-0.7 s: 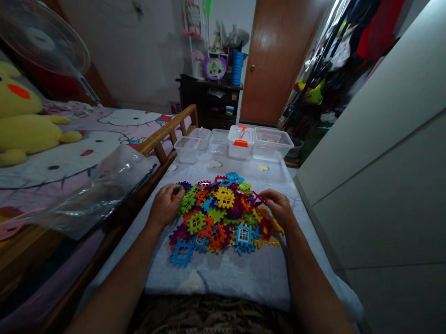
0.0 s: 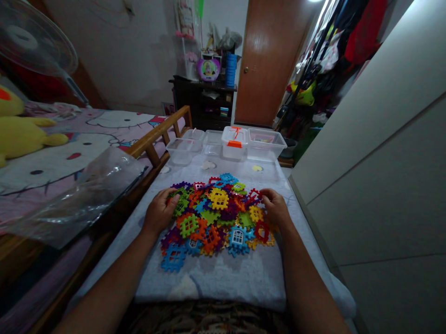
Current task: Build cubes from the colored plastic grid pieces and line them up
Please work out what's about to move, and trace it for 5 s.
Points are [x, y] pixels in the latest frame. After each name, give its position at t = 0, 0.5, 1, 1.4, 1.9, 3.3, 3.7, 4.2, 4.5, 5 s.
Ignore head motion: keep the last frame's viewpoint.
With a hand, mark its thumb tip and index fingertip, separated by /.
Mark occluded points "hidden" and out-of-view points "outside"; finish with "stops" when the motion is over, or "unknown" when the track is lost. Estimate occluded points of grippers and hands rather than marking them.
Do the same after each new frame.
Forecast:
red square grid piece: [256, 195] [262, 193] [262, 195] [262, 195] [266, 193] [275, 185] stops
left hand: [178, 196]/[178, 192] [178, 196]/[177, 192] [181, 199]/[180, 193] [182, 200]/[181, 193] [181, 199]/[180, 193] [181, 199]/[179, 193] [182, 200]/[179, 193] [186, 200]/[181, 191] [195, 193]/[193, 185] [235, 185]/[232, 174]
right hand: [261, 196]/[258, 195] [269, 196]/[264, 194] [263, 201]/[261, 190] [251, 210]/[249, 199] [266, 195]/[268, 186] [271, 186]/[284, 187] [272, 183]/[284, 185] [269, 184]/[282, 185] [271, 182]/[277, 181] [260, 188]/[260, 188]

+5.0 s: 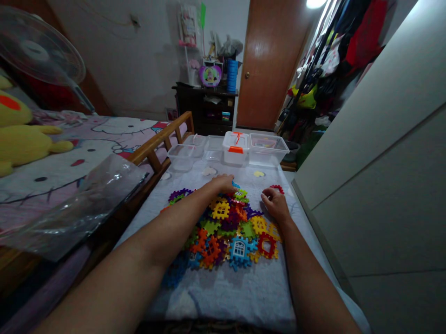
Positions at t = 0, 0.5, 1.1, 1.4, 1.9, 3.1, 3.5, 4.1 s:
red square grid piece: hidden hidden hidden hidden hidden [230, 192] [251, 193] [263, 204]
blue square grid piece: [235, 186] [238, 186] [206, 202] [210, 205] [202, 206] stops
left hand: [236, 192]/[233, 180] [233, 195]/[239, 189] [206, 209]/[211, 199] [202, 208]/[206, 195] [183, 197]/[181, 195] [177, 197]/[178, 195] [177, 199]/[179, 196] [182, 203]/[181, 196]
right hand: [262, 195]/[262, 195] [255, 197]/[254, 197] [251, 201]/[251, 202] [262, 193]/[260, 194] [250, 207]/[246, 193] [244, 204]/[239, 199] [251, 202]/[250, 201] [265, 212]/[262, 203]

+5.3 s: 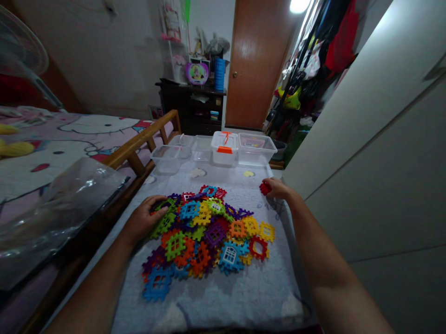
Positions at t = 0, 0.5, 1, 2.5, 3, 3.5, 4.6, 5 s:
red square grid piece: hidden hidden hidden [206, 191] [206, 191] [206, 191] [232, 197] [232, 196]
right hand: [269, 197]/[262, 184] [267, 195]/[263, 184] [221, 189]/[218, 185] [218, 195]/[221, 187] [233, 202]/[234, 198] [229, 198]/[227, 190] [236, 201]/[237, 197] [232, 203]/[233, 193]

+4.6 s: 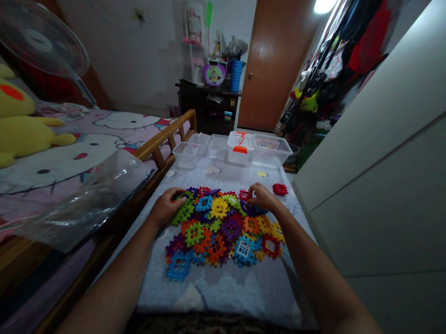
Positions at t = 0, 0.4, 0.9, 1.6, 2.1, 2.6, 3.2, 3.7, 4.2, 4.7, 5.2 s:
red square grid piece: [245, 195] [245, 194] [245, 194] [282, 184] [280, 187] stops
light blue square frame piece: hidden hidden hidden [259, 208] [259, 208] [259, 208] [259, 208] [269, 206] [273, 210] stops
yellow square grid piece: [264, 224] [264, 224] [264, 224] [264, 224] [264, 224] [264, 224] [264, 224] [264, 224] [269, 225] [280, 208] [275, 208]
right hand: [249, 199]/[250, 195] [245, 201]/[246, 192] [244, 201]/[247, 193] [283, 192]/[281, 182] [281, 196]/[278, 182] [281, 195]/[278, 188] [267, 215]/[263, 201] [272, 204]/[268, 203] [269, 234]/[262, 217] [278, 215]/[279, 204] [274, 215]/[275, 202]

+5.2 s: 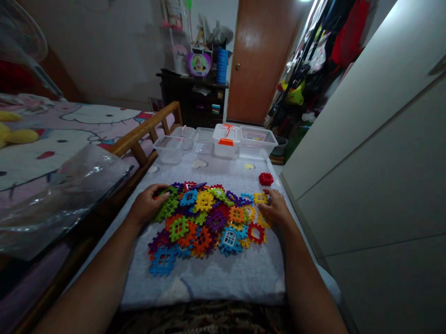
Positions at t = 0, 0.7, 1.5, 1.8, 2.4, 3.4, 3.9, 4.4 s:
yellow square grid piece: [261, 199] [260, 200] [260, 200] [260, 200] [261, 200] [258, 196] [251, 179] [251, 178]
yellow square frame piece: [264, 220] [266, 221] [268, 196] [262, 199] [261, 198] [258, 194] [251, 178] [251, 177]
right hand: [260, 205]/[261, 193] [270, 216]/[269, 216] [268, 197]/[265, 197] [264, 207]/[261, 197] [260, 205]/[259, 194] [258, 202]/[259, 191] [251, 185]/[250, 174] [253, 184]/[250, 174]

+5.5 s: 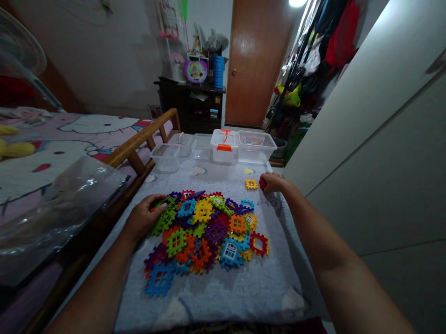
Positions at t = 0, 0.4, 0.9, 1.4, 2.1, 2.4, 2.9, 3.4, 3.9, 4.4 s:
purple square grid piece: [240, 210] [240, 210] [240, 210] [240, 210] [259, 210] [263, 209] [256, 209] [257, 215] stops
yellow window grid piece: [249, 221] [249, 221] [249, 221] [249, 221] [249, 221] [249, 221] [250, 220] [250, 219] [250, 217] [259, 201]
right hand: [266, 191]/[261, 182] [266, 191]/[260, 178] [252, 191]/[248, 184] [249, 209]/[244, 197] [267, 208]/[264, 211] [257, 208]/[256, 202] [250, 211]/[248, 205] [252, 216]/[250, 217] [249, 219]/[250, 215] [260, 203]/[262, 203]

